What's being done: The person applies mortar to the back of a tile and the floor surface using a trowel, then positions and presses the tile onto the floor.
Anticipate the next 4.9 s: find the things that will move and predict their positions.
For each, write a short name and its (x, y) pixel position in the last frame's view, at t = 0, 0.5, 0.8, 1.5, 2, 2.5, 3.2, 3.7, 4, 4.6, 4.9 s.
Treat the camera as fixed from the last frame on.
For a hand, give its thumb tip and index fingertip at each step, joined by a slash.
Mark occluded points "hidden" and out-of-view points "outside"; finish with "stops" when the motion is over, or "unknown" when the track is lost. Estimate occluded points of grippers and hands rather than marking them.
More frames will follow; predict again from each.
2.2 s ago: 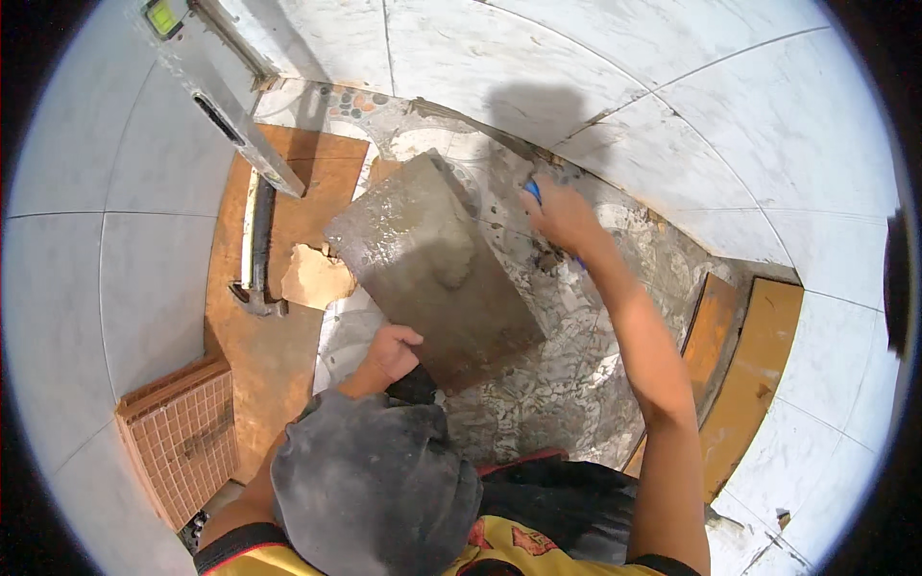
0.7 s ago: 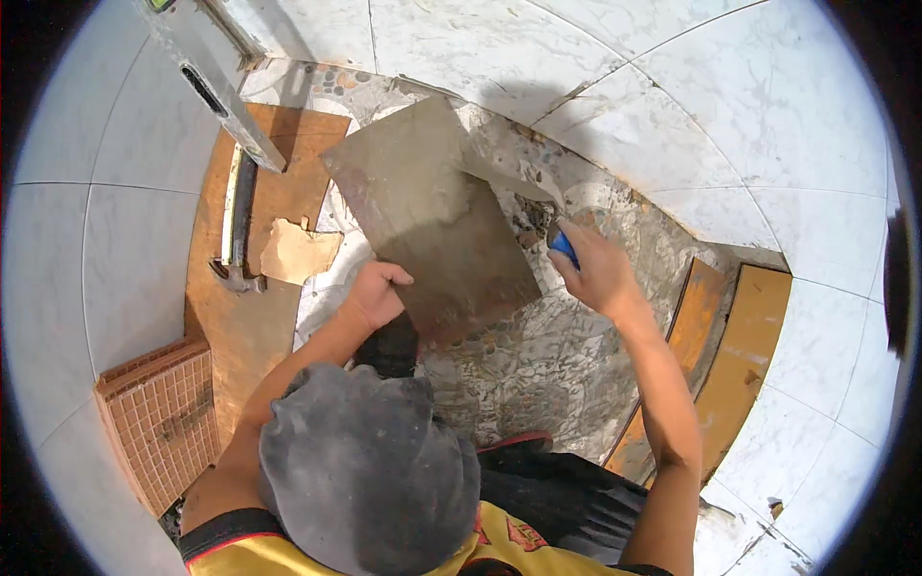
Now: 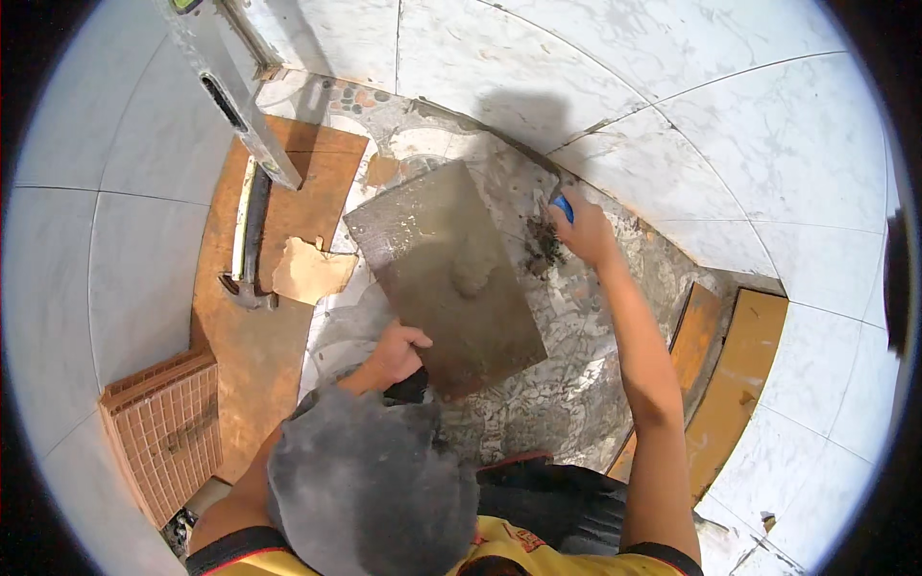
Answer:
mortar-covered rectangular tile: (447, 276) (447, 276) (444, 276) (444, 273) (426, 283) stops
blue-handled trowel: (550, 176) (539, 186) (543, 180) (511, 168) (470, 151) (528, 199) (586, 198) (477, 141) (545, 176) (494, 148) (567, 187)
left hand: (425, 336)/(437, 302) (423, 335)/(439, 300) (421, 336)/(439, 303) (418, 336)/(437, 304) (408, 344)/(425, 314) stops
right hand: (552, 207)/(561, 200) (539, 200)/(549, 207) (529, 196)/(544, 200) (495, 196)/(512, 196) (459, 179)/(467, 178) (516, 221)/(527, 225) (589, 228)/(595, 219) (487, 180)/(492, 158) (559, 208)/(559, 186) (505, 180)/(506, 165) (583, 221)/(583, 206)

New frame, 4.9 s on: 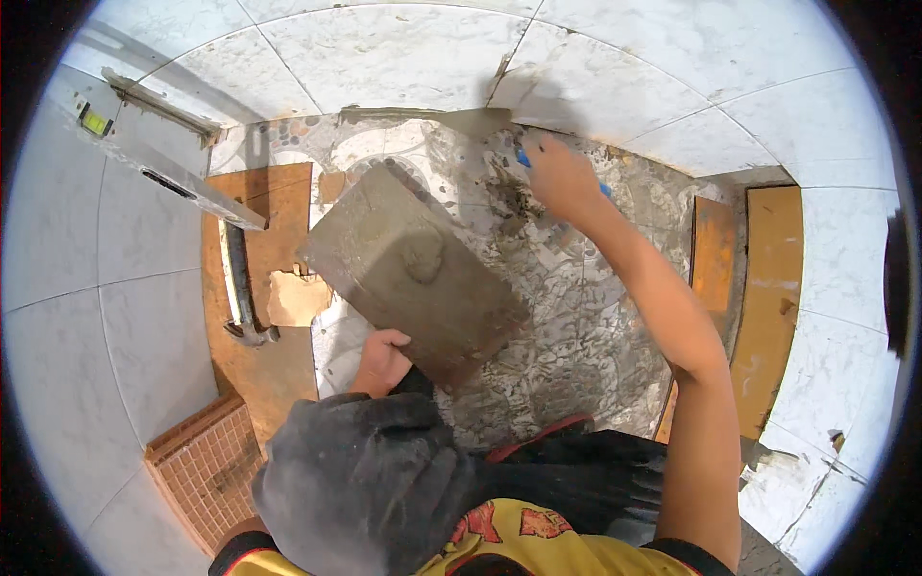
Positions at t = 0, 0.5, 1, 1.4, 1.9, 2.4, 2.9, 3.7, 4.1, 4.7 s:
mortar-covered rectangular tile: (411, 271) (445, 234) (467, 251) (425, 236) (406, 212) (364, 231) (292, 203) (241, 190) (261, 190) (252, 188)
blue-handled trowel: (511, 138) (560, 199) (557, 212) (590, 224) (568, 234) (531, 201) (441, 189) (377, 147) (377, 147) (387, 148)
left hand: (403, 336)/(417, 302) (410, 284)/(434, 254) (418, 298)/(445, 263) (392, 292)/(415, 260) (391, 288)/(404, 253) (358, 305)/(371, 270) (278, 305)/(274, 249) (198, 307)/(192, 249) (219, 306)/(210, 245) (211, 306)/(204, 247)
right hand: (539, 167)/(536, 152) (589, 185)/(598, 205) (575, 246)/(574, 208) (609, 260)/(611, 229) (573, 271)/(586, 253) (531, 234)/(547, 225) (420, 228)/(423, 215) (335, 205)/(338, 204) (346, 211)/(351, 211) (355, 188)/(362, 201)

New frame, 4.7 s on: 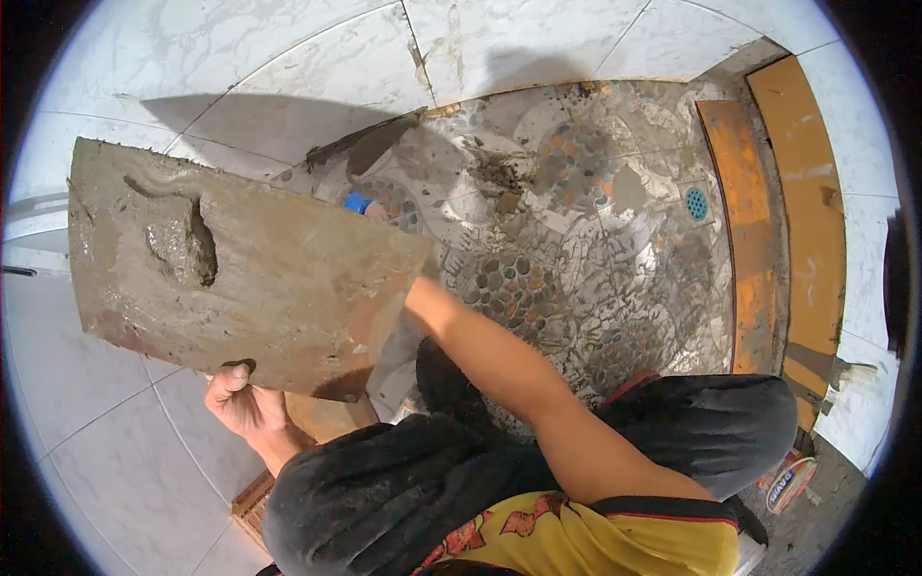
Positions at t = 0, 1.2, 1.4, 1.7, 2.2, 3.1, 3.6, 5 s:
blue-handled trowel: (356, 176) (358, 163) (353, 171) (356, 170) (346, 181) (364, 148) (338, 159) (310, 190)
right hand: (340, 225)/(355, 231) (336, 220)/(346, 209) (327, 216)/(342, 197) (334, 213)/(346, 198) (335, 244)/(347, 240) (347, 168)/(352, 181) (321, 165)/(338, 185) (310, 245)/(320, 239)

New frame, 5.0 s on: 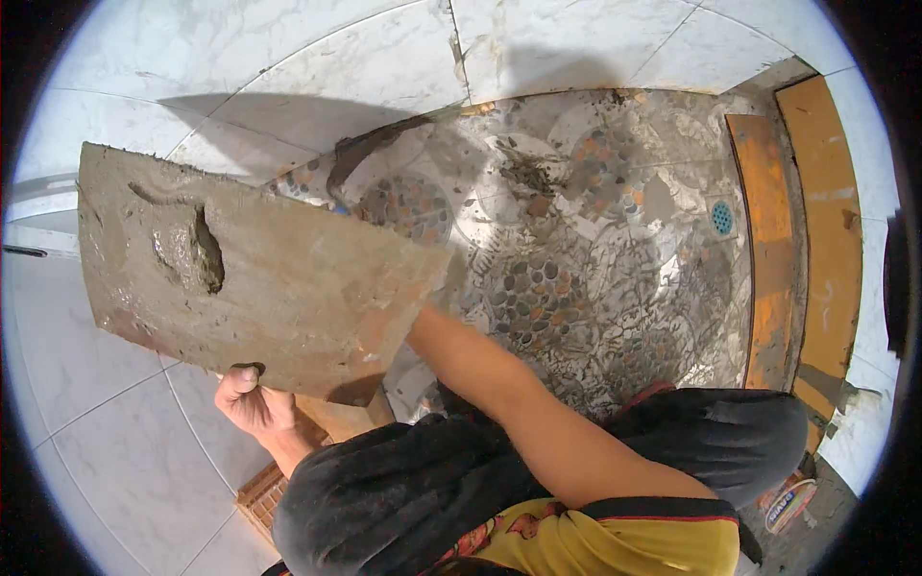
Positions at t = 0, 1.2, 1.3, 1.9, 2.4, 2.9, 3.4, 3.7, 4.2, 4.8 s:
mortar-covered rectangular tile: (252, 274) (455, 256) (476, 264) (476, 260) (482, 260) (478, 261) (474, 263) (487, 246) (420, 281) (434, 265)
blue-handled trowel: (336, 181) (599, 119) (561, 108) (429, 127) (388, 134) (435, 120) (551, 105) (602, 165) (526, 173) (519, 190)
left hand: (246, 378)/(228, 324) (474, 307)/(468, 278) (490, 314)/(484, 277) (490, 320)/(492, 279) (493, 316)/(493, 281) (492, 319)/(493, 277) (476, 316)/(480, 274) (464, 303)/(478, 259) (431, 335)/(435, 299) (419, 316)/(428, 279)
right hand: (334, 237)/(344, 232) (638, 161)/(633, 142) (600, 129)/(592, 105) (453, 141)/(443, 116) (423, 127)/(400, 112) (487, 113)/(447, 94) (596, 131)/(568, 97) (624, 193)/(612, 157) (522, 192)/(536, 195) (536, 218)/(534, 188)

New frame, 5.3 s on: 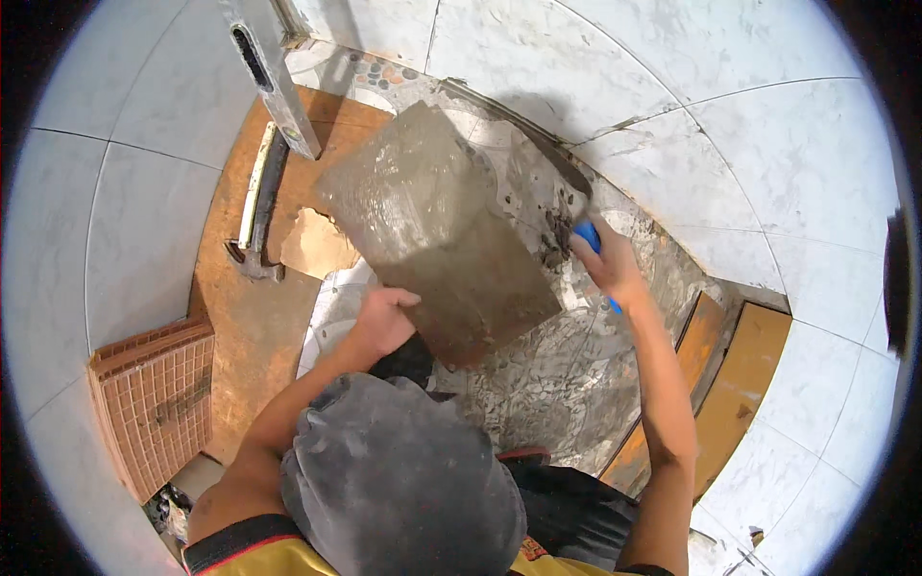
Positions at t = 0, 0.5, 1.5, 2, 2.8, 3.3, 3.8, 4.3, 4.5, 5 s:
mortar-covered rectangular tile: (435, 233) (445, 261) (446, 261) (442, 260) (442, 259) (440, 259) (443, 261) (449, 264) stops
blue-handled trowel: (579, 204) (525, 143) (518, 126) (515, 158) (503, 151) (520, 163) (592, 212) (609, 181) (619, 175) (615, 173)
left hand: (411, 294)/(434, 260) (422, 319)/(441, 286) (423, 318)/(439, 284) (420, 315)/(438, 285) (416, 313)/(434, 283) (410, 313)/(429, 288) (413, 314)/(432, 282) (420, 316)/(438, 283) stops
right hand: (578, 241)/(587, 227) (521, 167)/(535, 160) (516, 148)/(529, 146) (504, 180)/(519, 181) (488, 176)/(504, 176) (506, 190)/(516, 188) (582, 238)/(592, 231) (603, 214)/(618, 202) (619, 210)/(631, 197) (614, 213)/(629, 202)

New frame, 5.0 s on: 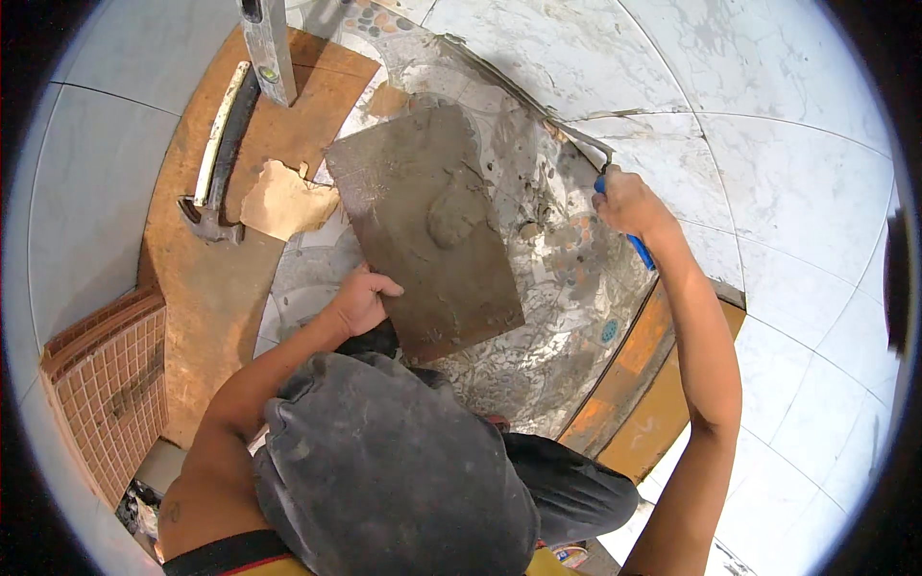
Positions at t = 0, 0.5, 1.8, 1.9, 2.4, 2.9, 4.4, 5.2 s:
mortar-covered rectangular tile: (428, 230) (428, 230) (425, 229) (425, 229) (422, 229) (423, 228) (517, 213) (376, 172)
blue-handled trowel: (604, 156) (592, 151) (508, 122) (501, 133) (486, 111) (565, 193) (617, 302) (602, 212)
left hand: (396, 286)/(412, 246) (396, 286)/(411, 244) (394, 287)/(411, 249) (393, 286)/(410, 249) (386, 282)/(403, 248) (388, 284)/(409, 250) (471, 273)/(487, 246) (301, 309)/(292, 276)
right hand: (597, 194)/(612, 185) (587, 187)/(602, 185) (496, 146)/(509, 149) (484, 150)/(501, 148) (464, 128)/(476, 136) (556, 214)/(557, 211) (605, 325)/(619, 315) (594, 222)/(597, 222)

